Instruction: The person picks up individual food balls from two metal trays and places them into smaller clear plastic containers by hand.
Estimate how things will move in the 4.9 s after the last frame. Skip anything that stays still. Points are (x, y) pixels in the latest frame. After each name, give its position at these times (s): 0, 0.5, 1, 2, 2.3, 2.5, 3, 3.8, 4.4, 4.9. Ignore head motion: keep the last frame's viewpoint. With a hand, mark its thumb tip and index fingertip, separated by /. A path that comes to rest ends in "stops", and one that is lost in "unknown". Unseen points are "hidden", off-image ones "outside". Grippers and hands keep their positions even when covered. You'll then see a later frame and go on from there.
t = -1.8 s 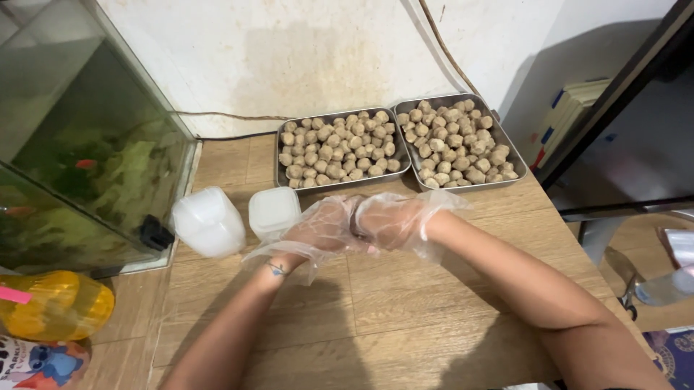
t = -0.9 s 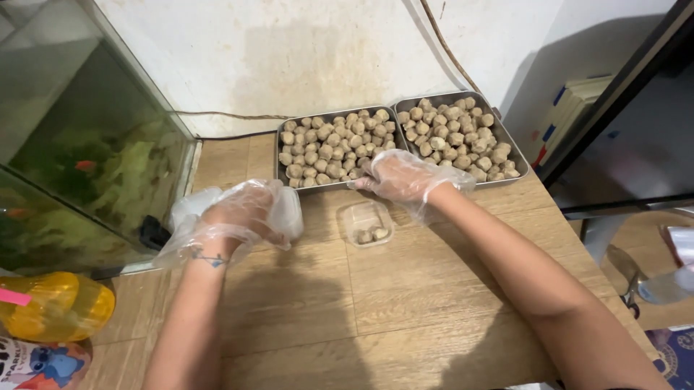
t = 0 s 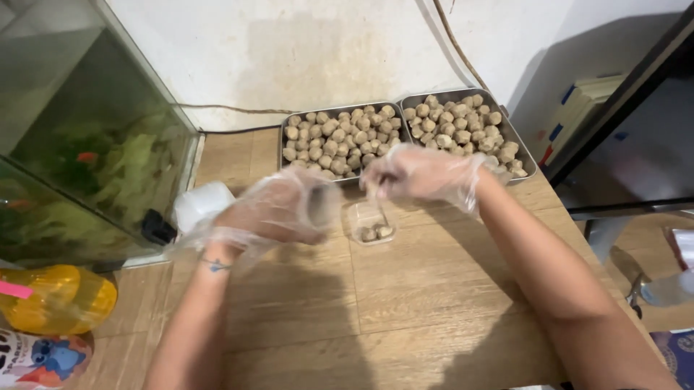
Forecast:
clear plastic container: (370, 222) (370, 222) (370, 222) (375, 220) (373, 224) (433, 248) (527, 314) hidden hidden hidden
clear plastic lid: (319, 200) (337, 214) (349, 193) (374, 214) (372, 220) (433, 244) (527, 311) hidden hidden hidden
pair of brown food balls: (375, 232) (375, 232) (375, 232) (373, 227) (373, 225) (434, 252) hidden hidden hidden hidden
pair of brown food balls: (377, 182) (372, 218) hidden hidden (371, 217) (433, 241) hidden hidden hidden hidden
left hand: (323, 242)/(324, 201) (342, 259)/(335, 218) (343, 204)/(351, 163) (396, 265)/(379, 205) (373, 223)/(360, 216) (404, 240)/(394, 235) (276, 209)/(274, 179) (295, 237)/(295, 182) (204, 193)/(205, 192) (199, 183)/(205, 191)
right hand: (380, 206)/(380, 202) (375, 209)/(365, 218) (380, 204)/(384, 208) (385, 218)/(388, 209) (380, 199)/(376, 193) (378, 151)/(375, 150) (367, 138)/(374, 142) (416, 192)/(416, 187) (418, 181)/(412, 177) (387, 162)/(393, 160)

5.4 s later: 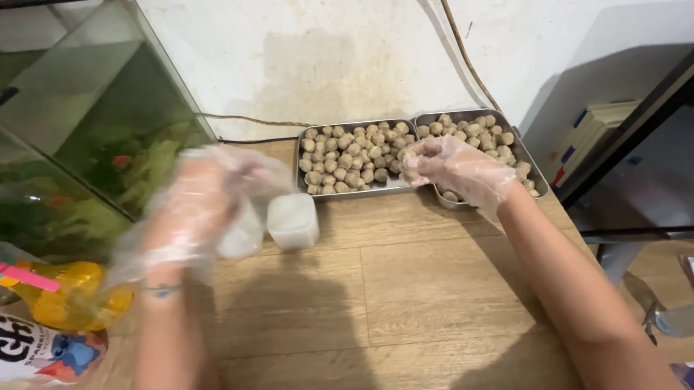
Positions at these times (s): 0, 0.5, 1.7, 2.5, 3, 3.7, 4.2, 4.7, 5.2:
clear plastic container: (266, 179) (375, 246) (381, 247) (381, 247) (381, 247) (390, 246) (385, 251) (518, 324) (518, 324)
clear plastic lid: hidden hidden hidden (299, 216) (348, 220) (388, 239) (384, 245) (524, 316) hidden
pair of brown food balls: (411, 165) hidden (381, 258) (381, 258) (381, 258) (383, 259) (384, 259) (523, 327) hidden
left hand: (247, 170)/(269, 173) (364, 239)/(369, 243) (298, 246)/(302, 200) (300, 244)/(300, 195) (355, 232)/(359, 213) (401, 281)/(383, 238) (365, 253)/(363, 245) (334, 230)/(344, 216) (297, 254)/(300, 218)
right hand: (406, 166)/(400, 165) (392, 196)/(396, 190) (383, 185)/(385, 181) (374, 254)/(372, 250) (372, 234)/(381, 241) (401, 242)/(403, 231) (400, 237)/(397, 228) (369, 133)/(372, 133) (343, 155)/(351, 153)

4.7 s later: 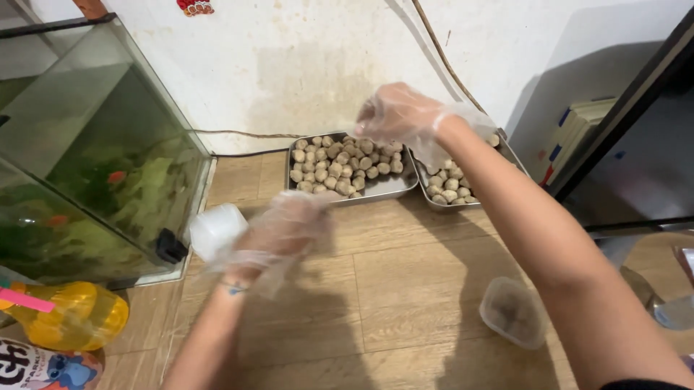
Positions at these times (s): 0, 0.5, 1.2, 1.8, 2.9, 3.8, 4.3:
clear plastic container: hidden hidden hidden hidden hidden (300, 223) (382, 254)
clear plastic lid: hidden hidden (292, 222) (350, 245) (286, 222) stops
pair of brown food balls: hidden hidden hidden hidden hidden (378, 164) (394, 207)
left hand: (325, 235)/(334, 221) (291, 261)/(292, 226) (292, 261)/(285, 216) (334, 259)/(339, 225) (200, 216)/(204, 217) (271, 205)/(273, 220) (365, 242)/(360, 246)
right hand: (355, 139)/(358, 139) (332, 162)/(341, 159) (401, 185)/(402, 185) (407, 190)/(408, 187) (398, 191)/(398, 193) (374, 166)/(369, 164) (392, 221)/(380, 214)

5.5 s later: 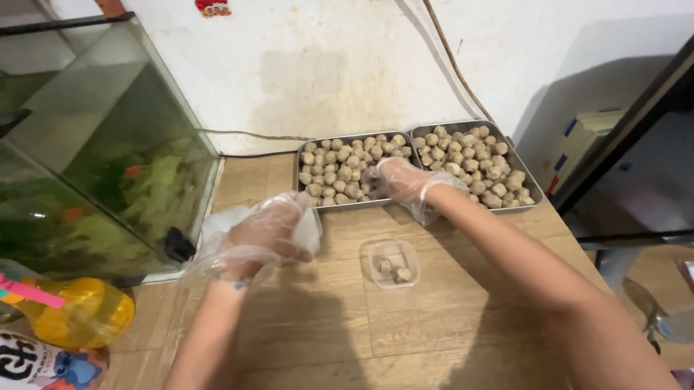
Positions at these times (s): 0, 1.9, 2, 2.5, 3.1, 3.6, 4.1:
clear plastic container: (391, 263) (391, 263) (391, 263) (405, 268) (438, 287) (547, 351) (547, 351)
clear plastic lid: (303, 225) (382, 244) (392, 252) (403, 262) (435, 282) (526, 338) hidden
pair of brown food balls: (394, 270) (394, 270) (394, 270) (405, 273) (435, 291) (530, 342) hidden
left hand: (309, 258)/(308, 219) (407, 281)/(387, 238) (411, 289)/(393, 248) (420, 302)/(410, 270) (413, 277)/(413, 260) (265, 236)/(273, 197) (240, 258)/(226, 227)
right hand: (387, 187)/(366, 181) (393, 224)/(388, 230) (403, 223)/(394, 222) (411, 262)/(407, 249) (400, 220)/(398, 216) (372, 119)/(376, 119) (388, 146)/(389, 154)

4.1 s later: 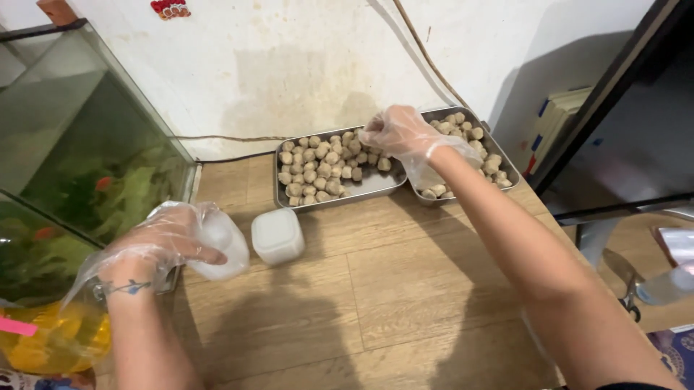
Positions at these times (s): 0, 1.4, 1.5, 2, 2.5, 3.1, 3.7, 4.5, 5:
clear plastic container: (217, 238) (216, 237) (215, 236) (344, 245) (382, 238) (378, 244) (379, 234) stops
pair of brown food balls: hidden hidden hidden hidden (363, 169) (371, 206) (379, 243) stops
pair of brown food balls: hidden hidden hidden hidden hidden hidden hidden (378, 166) (379, 201)
left hand: (223, 262)/(206, 232) (214, 255)/(223, 220) (213, 253)/(221, 220) (362, 283)/(368, 243) (388, 269)/(378, 218) (393, 261)/(381, 222) (391, 262)/(377, 215) (391, 263)/(379, 214) (393, 259)/(382, 210)
right hand: (364, 137)/(367, 146) (421, 187)/(393, 169) (415, 185)/(397, 172) (359, 179)/(362, 176) (352, 182)/(353, 182) (397, 205)/(403, 204) (406, 165)/(414, 157) (376, 183)/(371, 182) (375, 243)/(385, 238)

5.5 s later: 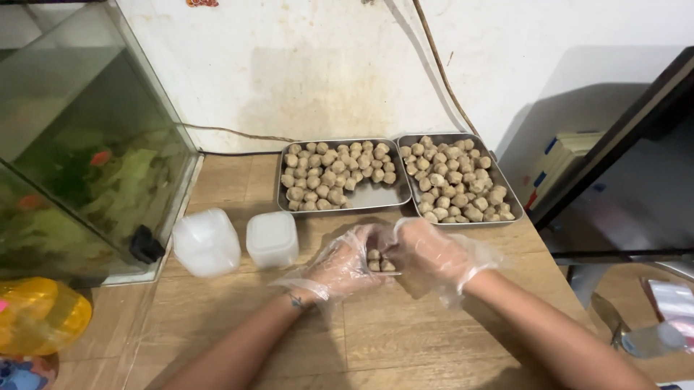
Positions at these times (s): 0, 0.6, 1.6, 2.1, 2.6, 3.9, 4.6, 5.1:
clear plastic container: (381, 256) (392, 256) (457, 313) stops
clear plastic lid: hidden hidden (334, 197) (384, 245) (374, 228) (458, 311) stops
pair of brown food balls: (381, 264) (391, 266) (452, 321) stops
pair of brown food balls: (380, 253) (386, 255) (458, 308) stops
left hand: (392, 281)/(383, 228) (339, 270)/(343, 198) (349, 269)/(340, 171) (387, 290)/(400, 208) (378, 232)/(374, 210) (376, 249)/(380, 237) (247, 215)/(263, 204) (195, 228)/(203, 227)
right hand: (378, 258)/(372, 247) (377, 263)/(369, 252) (397, 203)/(377, 206) (408, 241)/(366, 222) (388, 247)/(357, 214) (376, 176)/(375, 147) (300, 184)/(307, 180) (372, 252)/(379, 251)

